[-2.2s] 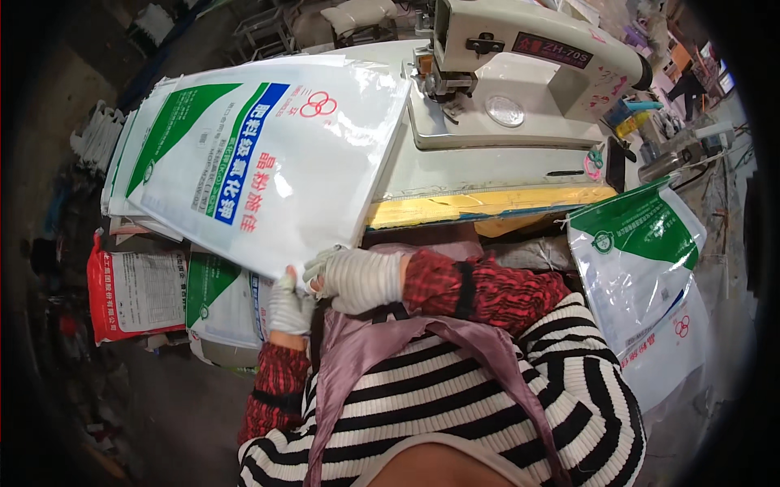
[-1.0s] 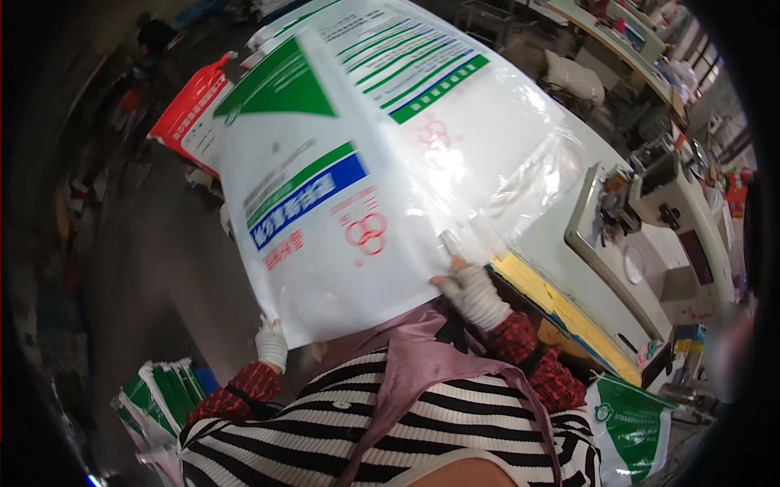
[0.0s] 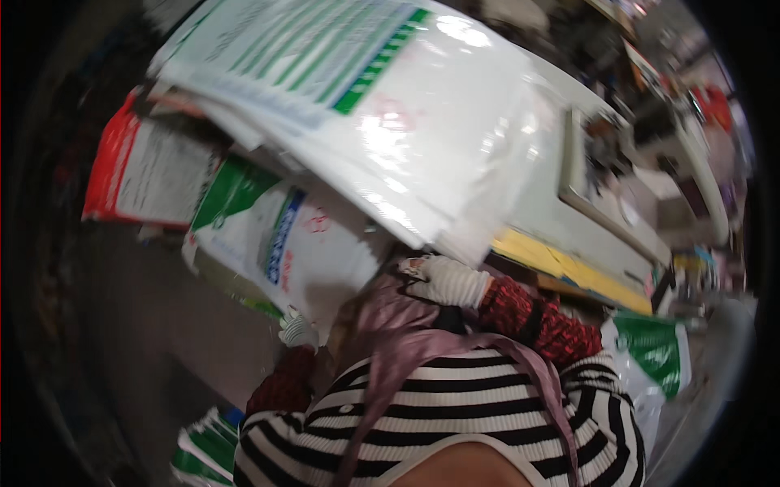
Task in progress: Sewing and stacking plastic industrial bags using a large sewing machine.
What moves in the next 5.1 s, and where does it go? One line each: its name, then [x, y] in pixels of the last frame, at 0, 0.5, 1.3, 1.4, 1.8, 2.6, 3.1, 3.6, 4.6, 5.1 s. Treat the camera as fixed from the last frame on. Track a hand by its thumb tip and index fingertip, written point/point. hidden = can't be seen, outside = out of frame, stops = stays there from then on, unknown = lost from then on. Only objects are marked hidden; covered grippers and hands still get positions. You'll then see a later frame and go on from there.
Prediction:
white woven bag with green and blue print: [285, 235] [335, 239] [324, 240] stops
white printed woven bag with clear liner: [372, 97] [372, 97] [398, 74] [365, 75] [374, 64] [378, 66] [342, 67] [395, 104] [366, 134] [328, 166]
left hand: [311, 320]/[291, 304] [342, 292]/[332, 294] [321, 334]/[324, 329] [333, 326]/[334, 319] [310, 204]/[315, 205] [501, 137]/[496, 139] [406, 65]/[406, 79] [463, 187]/[452, 185] [388, 301]/[396, 283] [466, 277]/[459, 246]
right hand: [409, 287]/[405, 271] [497, 283]/[484, 267] [531, 174]/[539, 156] [519, 158]/[515, 153] [519, 159]/[518, 163] [521, 147]/[520, 149] [507, 172]/[515, 168] [539, 155]/[539, 144] [569, 122]/[571, 105] [499, 200]/[489, 198]

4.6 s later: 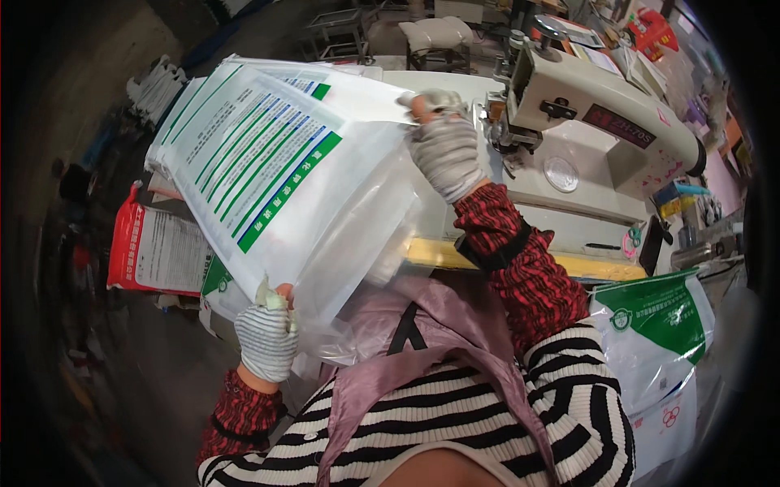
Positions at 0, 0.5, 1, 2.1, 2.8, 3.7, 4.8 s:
white printed woven bag with clear liner: [286, 192] [259, 229] [249, 222] [384, 176] [391, 146] [396, 125] [416, 139]
left hand: [286, 301]/[288, 287] [362, 282]/[358, 260] [236, 298]/[227, 287] [495, 145]/[489, 136] [413, 222]/[415, 210] [492, 246]/[492, 245] [491, 286]/[485, 278]
right hand: [411, 126]/[406, 111] [377, 214]/[368, 214] [405, 234]/[403, 236] [510, 341]/[523, 300] [482, 188]/[484, 168] [475, 217]/[485, 202] [485, 220]/[499, 188]

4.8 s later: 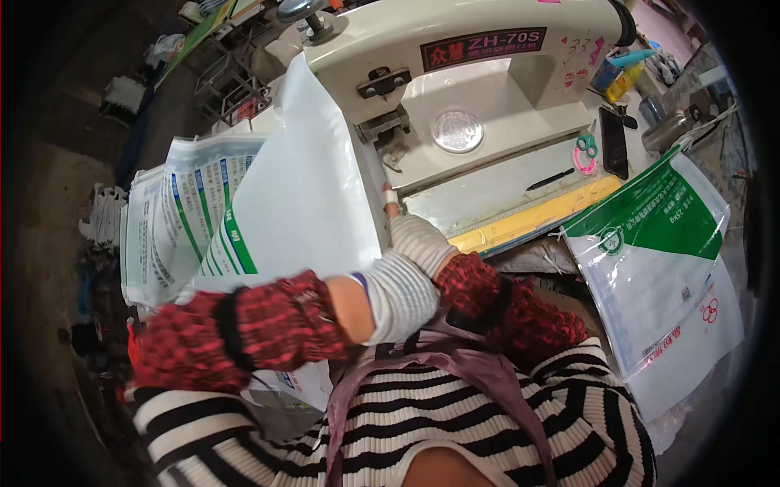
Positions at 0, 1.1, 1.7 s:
white printed woven bag with clear liner: [278, 201] [290, 198] [298, 194]
left hand: [415, 309]/[409, 300] [358, 243]/[348, 230] [407, 249]/[401, 235]
right hand: [399, 225]/[400, 184] [394, 259]/[389, 250] [401, 219]/[396, 225]

